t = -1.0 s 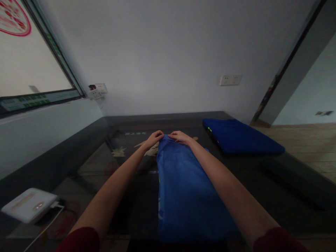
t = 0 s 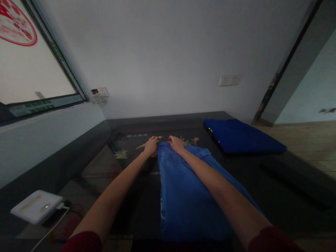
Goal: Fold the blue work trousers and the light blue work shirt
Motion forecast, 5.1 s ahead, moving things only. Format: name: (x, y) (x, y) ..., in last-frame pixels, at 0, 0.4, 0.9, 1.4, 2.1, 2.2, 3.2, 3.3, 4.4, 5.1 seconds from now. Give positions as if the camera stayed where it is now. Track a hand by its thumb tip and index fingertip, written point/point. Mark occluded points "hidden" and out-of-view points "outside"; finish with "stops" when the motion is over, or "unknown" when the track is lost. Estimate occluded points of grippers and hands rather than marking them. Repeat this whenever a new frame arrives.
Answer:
light blue folded work trousers: (191, 185) (193, 187) (197, 186) (197, 186) (201, 188) (202, 186) (189, 173) (189, 172) (186, 173) (185, 171)
left hand: (157, 142)/(161, 140) (163, 153)/(166, 146) (160, 151)/(162, 150) (166, 155)/(165, 153) (169, 159)/(168, 153) (167, 158)/(169, 154) (161, 147)/(157, 141) (159, 146)/(156, 141) (167, 150)/(164, 143) (167, 149)/(164, 141)
right hand: (169, 141)/(168, 140) (167, 145)/(166, 142) (184, 144)/(181, 141) (206, 157)/(210, 155) (215, 156)/(209, 146) (222, 149)/(216, 141) (193, 139)/(193, 137) (192, 137)/(192, 134) (185, 145)/(185, 138) (186, 144)/(188, 137)

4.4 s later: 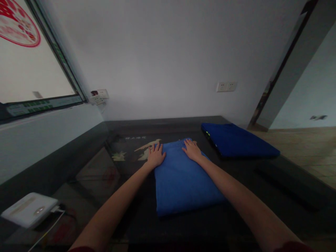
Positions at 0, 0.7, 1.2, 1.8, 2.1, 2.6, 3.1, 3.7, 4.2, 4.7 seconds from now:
left hand: (166, 152)/(163, 145) (165, 151)/(162, 143) (176, 192)/(183, 180) (173, 191)/(181, 179) (184, 213)/(193, 194) (179, 219)/(190, 199) (178, 222)/(189, 200) (148, 159)/(150, 157) unknown
right hand: (183, 147)/(183, 141) (184, 146)/(186, 140) (187, 167)/(184, 155) (199, 172)/(197, 160) (190, 187)/(185, 172) (201, 194)/(193, 176) (209, 184)/(203, 169) (217, 166)/(214, 159) (207, 166)/(203, 164) (207, 169)/(199, 158)

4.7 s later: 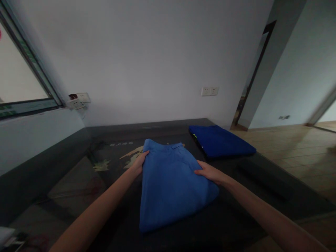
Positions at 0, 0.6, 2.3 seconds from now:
light blue folded work trousers: (171, 182) (171, 181) (220, 143)
right hand: (193, 173)/(186, 162) (191, 169)/(190, 169) (237, 138)/(233, 136)

